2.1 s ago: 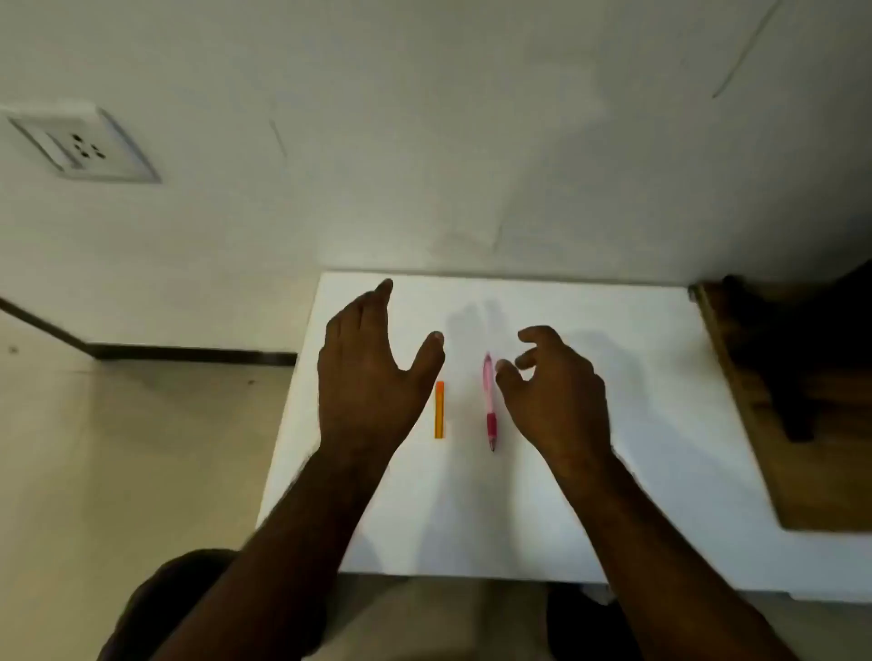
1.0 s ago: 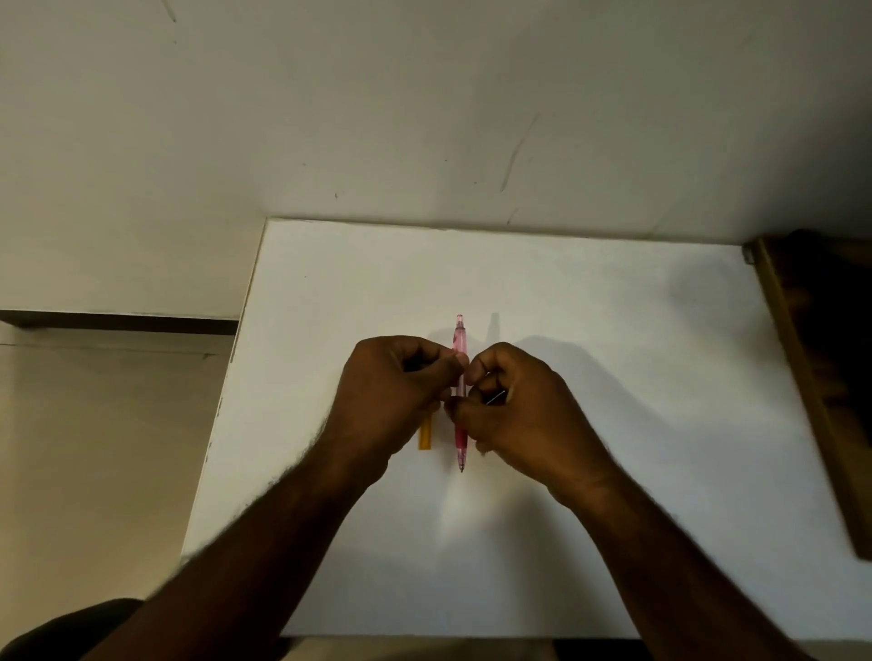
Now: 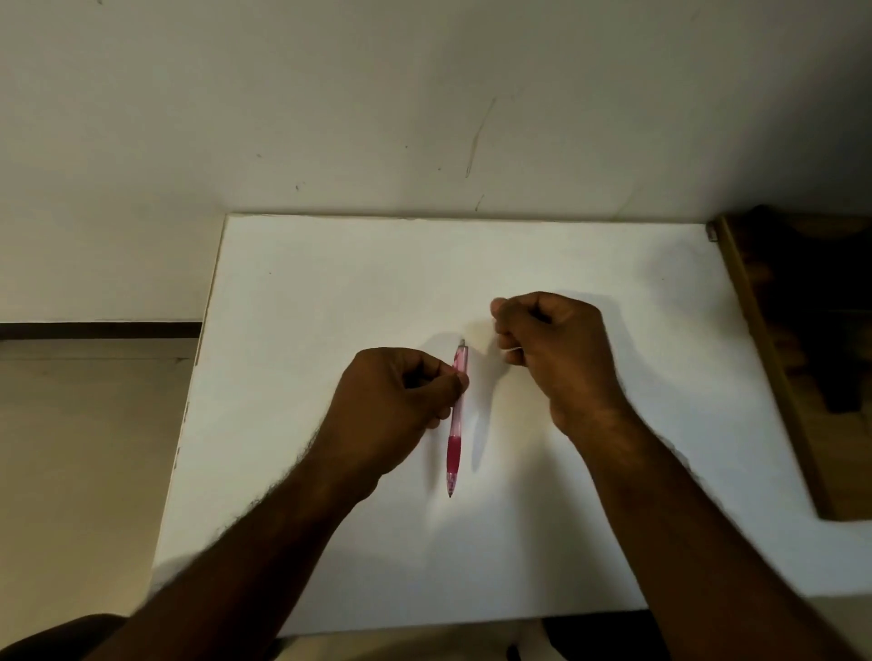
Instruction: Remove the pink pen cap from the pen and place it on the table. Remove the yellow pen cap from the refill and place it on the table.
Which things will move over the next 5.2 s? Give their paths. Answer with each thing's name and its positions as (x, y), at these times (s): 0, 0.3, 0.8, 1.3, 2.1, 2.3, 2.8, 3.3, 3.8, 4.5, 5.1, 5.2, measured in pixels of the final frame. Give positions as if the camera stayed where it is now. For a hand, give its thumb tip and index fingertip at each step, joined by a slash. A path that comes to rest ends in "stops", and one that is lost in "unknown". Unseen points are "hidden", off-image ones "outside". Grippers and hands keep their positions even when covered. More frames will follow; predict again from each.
pink mechanical pencil: (456, 417) (451, 413) (450, 414) (454, 421) (447, 416) (445, 417) (442, 421) (444, 421) (447, 413) (452, 394) (448, 402) (448, 402)
small pink pencil cap: (480, 335) (491, 339) hidden hidden hidden hidden hidden (502, 340) stops
tiny dark eraser plug: (462, 341) (458, 338) (461, 342) (465, 345) hidden hidden hidden hidden (523, 338) stops
yellow lead refill tube: (393, 432) (393, 432) (393, 432) (393, 432) (393, 432) (393, 432) (393, 432) (393, 432) (393, 432) (392, 406) (423, 366) (420, 371)
left hand: (460, 370)/(460, 392) (457, 368)/(457, 387) (459, 364)/(459, 386) (464, 375)/(461, 395) (459, 368)/(457, 387) (457, 369)/(454, 388) (459, 373)/(454, 394) (458, 378)/(452, 397) (457, 364)/(455, 379) (403, 346)/(374, 365) (429, 374)/(416, 372) (429, 363)/(428, 353)
right hand: (497, 300)/(495, 317) (495, 325)/(509, 337) (461, 323)/(464, 344) (487, 309)/(480, 320) (462, 324)/(462, 343) (460, 324)/(458, 342) (469, 318)/(459, 332) (521, 319)/(537, 338) (539, 325)/(536, 331) (445, 381)/(466, 377) (452, 333)/(454, 328) (453, 337)/(451, 328)

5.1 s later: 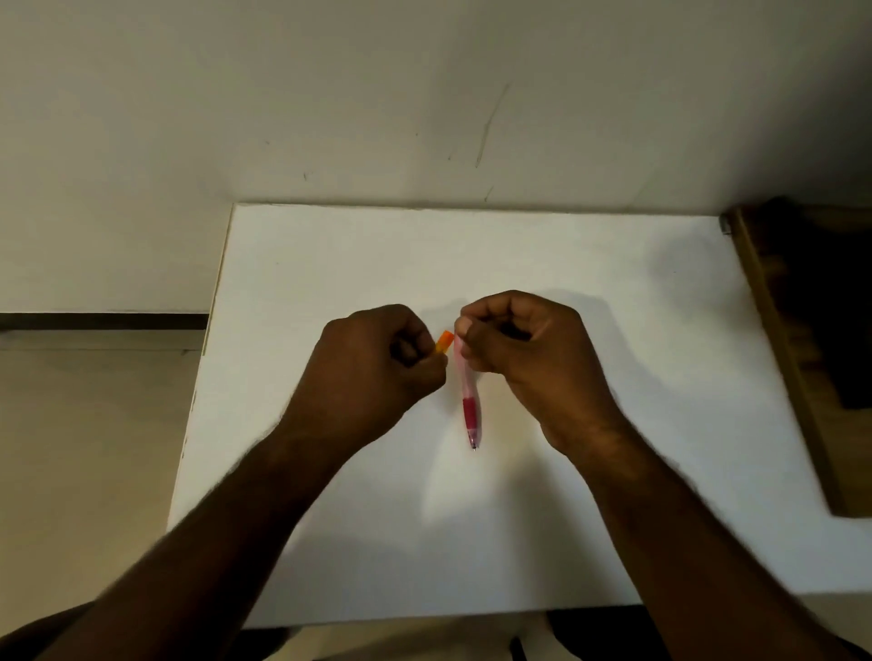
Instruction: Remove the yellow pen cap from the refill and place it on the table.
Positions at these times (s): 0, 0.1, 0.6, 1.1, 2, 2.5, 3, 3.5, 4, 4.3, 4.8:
yellow lead refill tube: (436, 354) (433, 360) (421, 361) (405, 322) (393, 314) (401, 311) (394, 308) (398, 305) (420, 306) (417, 327) (411, 348)
small orange tube cap: (446, 339) (451, 329) (480, 308) (412, 392) stops
thin pencil lead: hidden hidden hidden hidden hidden hidden (436, 321) (468, 295) (456, 283) (451, 287) (488, 272)
left hand: (441, 364)/(427, 361) (440, 352)/(440, 343) (429, 349)/(439, 343) (396, 312)/(421, 310) (414, 305)/(405, 293) (401, 293)/(401, 294) (397, 293)/(399, 291) (391, 288)/(396, 287) (417, 316)/(422, 314) (430, 336)/(419, 331) (430, 348)/(417, 328)
right hand: (464, 323)/(465, 318) (465, 327)/(462, 318) (482, 312)/(489, 303) (418, 381)/(411, 382) (438, 338)/(423, 320) (493, 280)/(438, 301) (448, 317)/(441, 326) (514, 292)/(500, 304) (505, 285)/(491, 303) (497, 287)/(484, 304) (531, 280)/(518, 288)

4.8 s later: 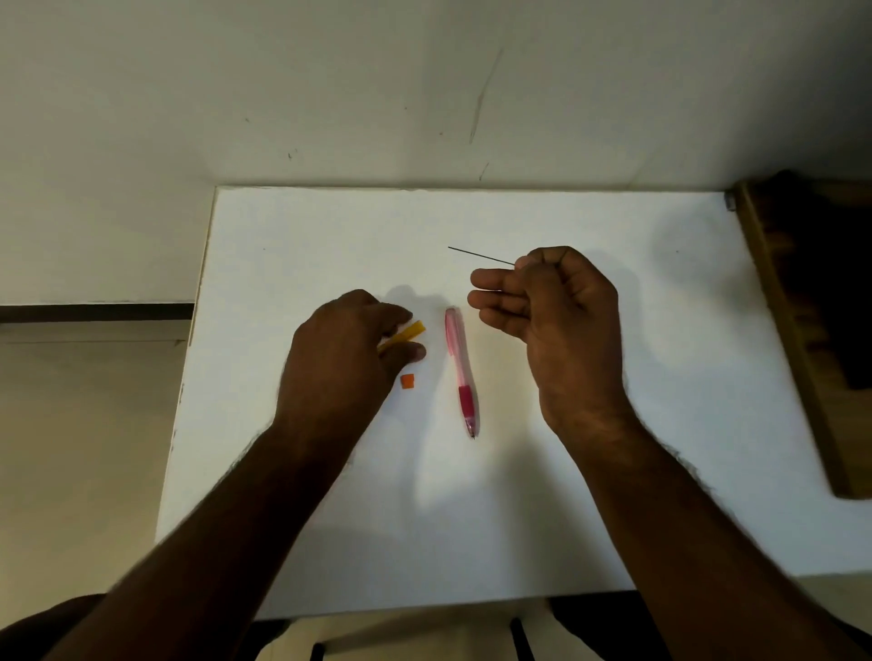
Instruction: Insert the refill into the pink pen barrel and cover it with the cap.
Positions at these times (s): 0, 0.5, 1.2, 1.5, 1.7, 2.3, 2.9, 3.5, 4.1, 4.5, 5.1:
pink mechanical pencil: (461, 373) (463, 372) (464, 320) (423, 269) (411, 264) (407, 265) (405, 269) (411, 282) (411, 291) stops
tiny dark eraser plug: (535, 313) (535, 313) (535, 313) (535, 313) (535, 313) (535, 313) (535, 313) (535, 313) (535, 313) (523, 305) (502, 292)
thin pencil lead: (482, 255) (506, 236) (562, 206) (526, 235) (528, 238) (521, 248) (518, 249) (493, 267) hidden hidden hidden
left hand: (424, 336)/(410, 315) (476, 379)/(440, 391) (459, 330)/(438, 331) (407, 295)/(409, 255) (393, 287)/(402, 255) (385, 281)/(394, 249) (385, 281)/(394, 251) (394, 293)/(409, 266) (396, 299)/(411, 276) (401, 308)/(418, 285) (399, 305)/(416, 282)
right hand: (528, 262)/(514, 271) (556, 243)/(534, 256) (604, 219)/(595, 225) (572, 232)/(567, 245) (576, 234)/(572, 247) (565, 242)/(563, 254) (564, 242)/(559, 256) (512, 257)/(507, 267) (572, 258)/(560, 261) (532, 308)/(529, 296) (511, 283)/(509, 264)

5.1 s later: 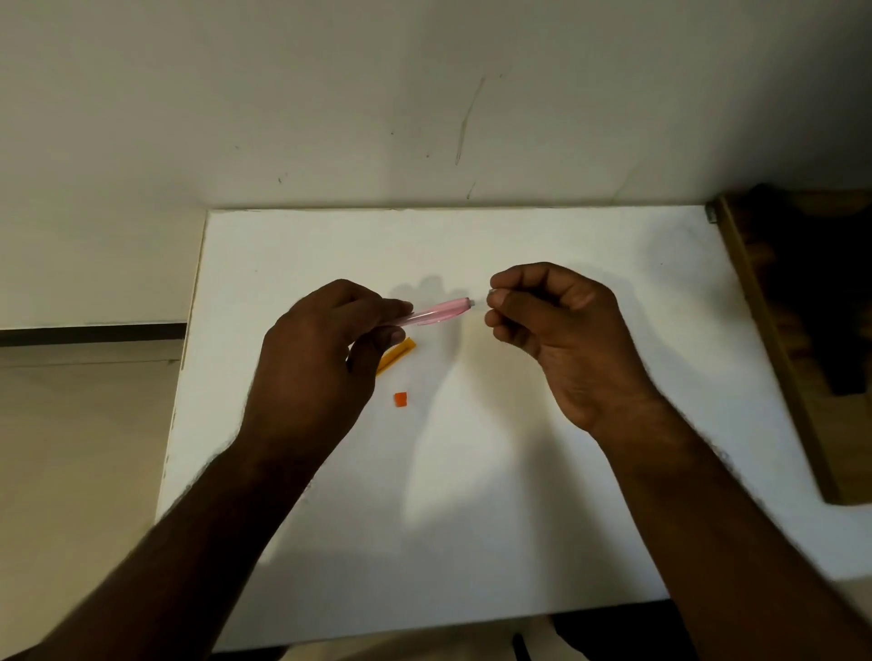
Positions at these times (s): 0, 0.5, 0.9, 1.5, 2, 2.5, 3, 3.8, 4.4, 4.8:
pink mechanical pencil: (403, 322) (403, 320) (402, 323) (399, 326) (400, 327) (402, 333) (396, 329) (395, 335) (435, 337) (468, 355)
small pink pencil cap: (504, 335) (504, 335) (504, 335) (504, 335) (504, 335) (493, 316) (482, 297) (468, 307) (485, 269) (481, 284)
tiny dark eraser plug: (490, 309) (471, 298) (470, 299) (472, 300) (473, 302) (473, 309) (468, 304) hidden hidden hidden
left hand: (390, 326)/(406, 304) (388, 323)/(401, 302) (388, 325)/(402, 304) (387, 327)/(401, 308) (391, 326)/(404, 307) (393, 330)/(406, 312) (390, 328)/(403, 309) (389, 330)/(402, 314) (426, 341)/(428, 305) (388, 331)/(389, 317)
right hand: (499, 301)/(497, 284) (483, 308)/(478, 292) (481, 310)/(475, 294) (479, 316)/(473, 298) (524, 300)/(518, 271) (500, 338)/(487, 326) (492, 301)/(491, 289) (478, 312)/(474, 295) (448, 318)/(440, 295) (459, 329)/(480, 313)

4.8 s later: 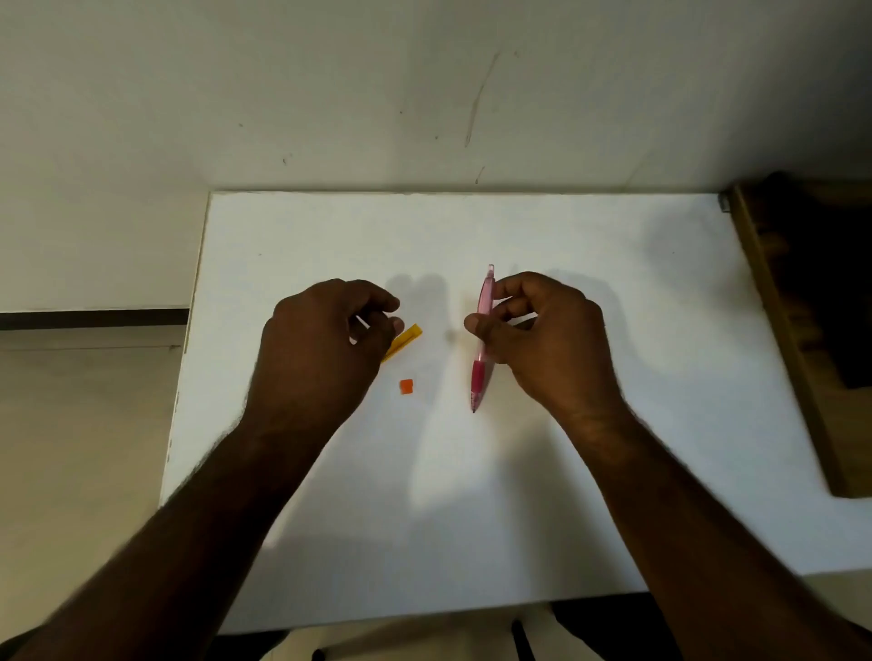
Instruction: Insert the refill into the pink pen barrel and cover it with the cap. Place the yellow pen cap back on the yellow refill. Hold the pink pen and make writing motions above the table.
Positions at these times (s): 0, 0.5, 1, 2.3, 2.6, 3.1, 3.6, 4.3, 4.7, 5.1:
pink mechanical pencil: (482, 339) (481, 357) (477, 347) (477, 347) (477, 347) (481, 339) (566, 262) (593, 272) (592, 273) (577, 268)
small pink pencil cap: (490, 270) (473, 290) (472, 290) (472, 290) (472, 290) (470, 290) (609, 236) (647, 261) (649, 258) (619, 259)
yellow lead refill tube: (398, 343) (398, 343) (397, 342) (414, 335) (422, 350) (409, 340) (413, 329) (410, 342) stops
small orange tube cap: (406, 387) (406, 387) hidden (449, 321) (453, 345) (415, 322) stops
left hand: (395, 317)/(397, 302) (392, 337)/(385, 314) (392, 332)/(384, 312) (422, 343)/(423, 331) (422, 362)/(428, 352) (418, 343)/(393, 347) (438, 325)/(399, 343) (444, 342)/(420, 327) (446, 333)/(422, 300) (440, 333)/(417, 296)
right hand: (467, 316)/(488, 300) (461, 324)/(481, 312) (402, 368)/(410, 367) (461, 319)/(471, 309) (462, 342)/(471, 331) (463, 336)/(480, 307) (556, 252)/(543, 257) (644, 248)/(599, 292) (645, 248)/(593, 291) (615, 236)/(575, 297)

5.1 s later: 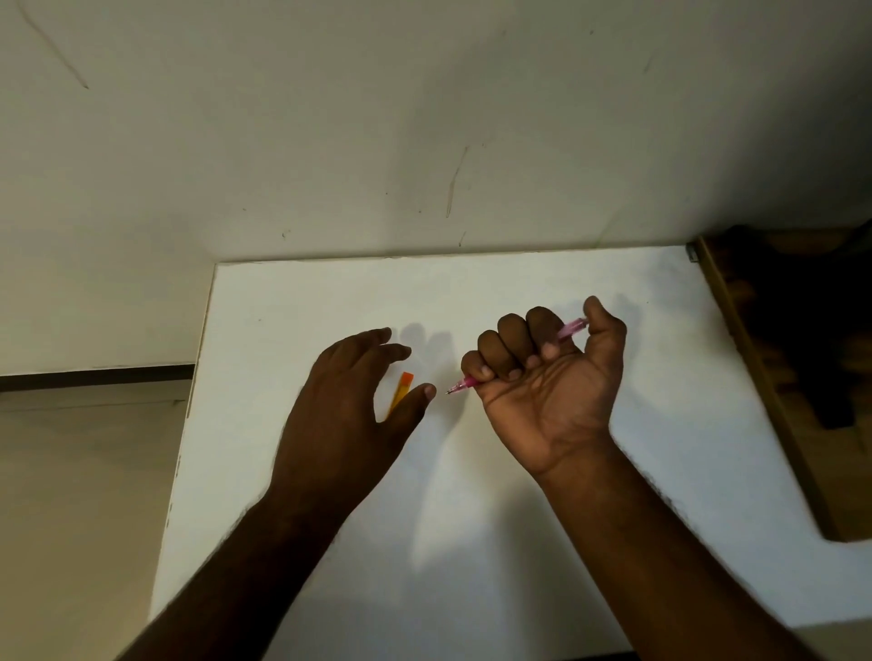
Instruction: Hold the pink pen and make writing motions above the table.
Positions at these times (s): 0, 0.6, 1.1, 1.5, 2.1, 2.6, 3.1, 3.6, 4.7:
pink mechanical pencil: (522, 356) (538, 352) (537, 353) (537, 354) (532, 354) (531, 356) (531, 356) (546, 353) (548, 354)
small pink pencil cap: (585, 322) (608, 319) (606, 320) (603, 321) (596, 318) (596, 320) (596, 321) (613, 324) (618, 328)
left hand: (426, 392)/(404, 356) (433, 399)/(397, 342) (431, 396)/(382, 326) (427, 393)/(380, 324) (432, 400)/(386, 328) (433, 401)/(384, 327) (433, 402)/(384, 328) (429, 400)/(380, 325) (437, 411)/(392, 335)
right hand: (580, 300)/(547, 358) (606, 301)/(567, 352) (599, 303)/(564, 352) (598, 301)/(563, 350) (593, 303)/(558, 349) (591, 307)/(558, 351) (595, 307)/(560, 351) (611, 313)/(573, 348) (616, 317)/(576, 351)

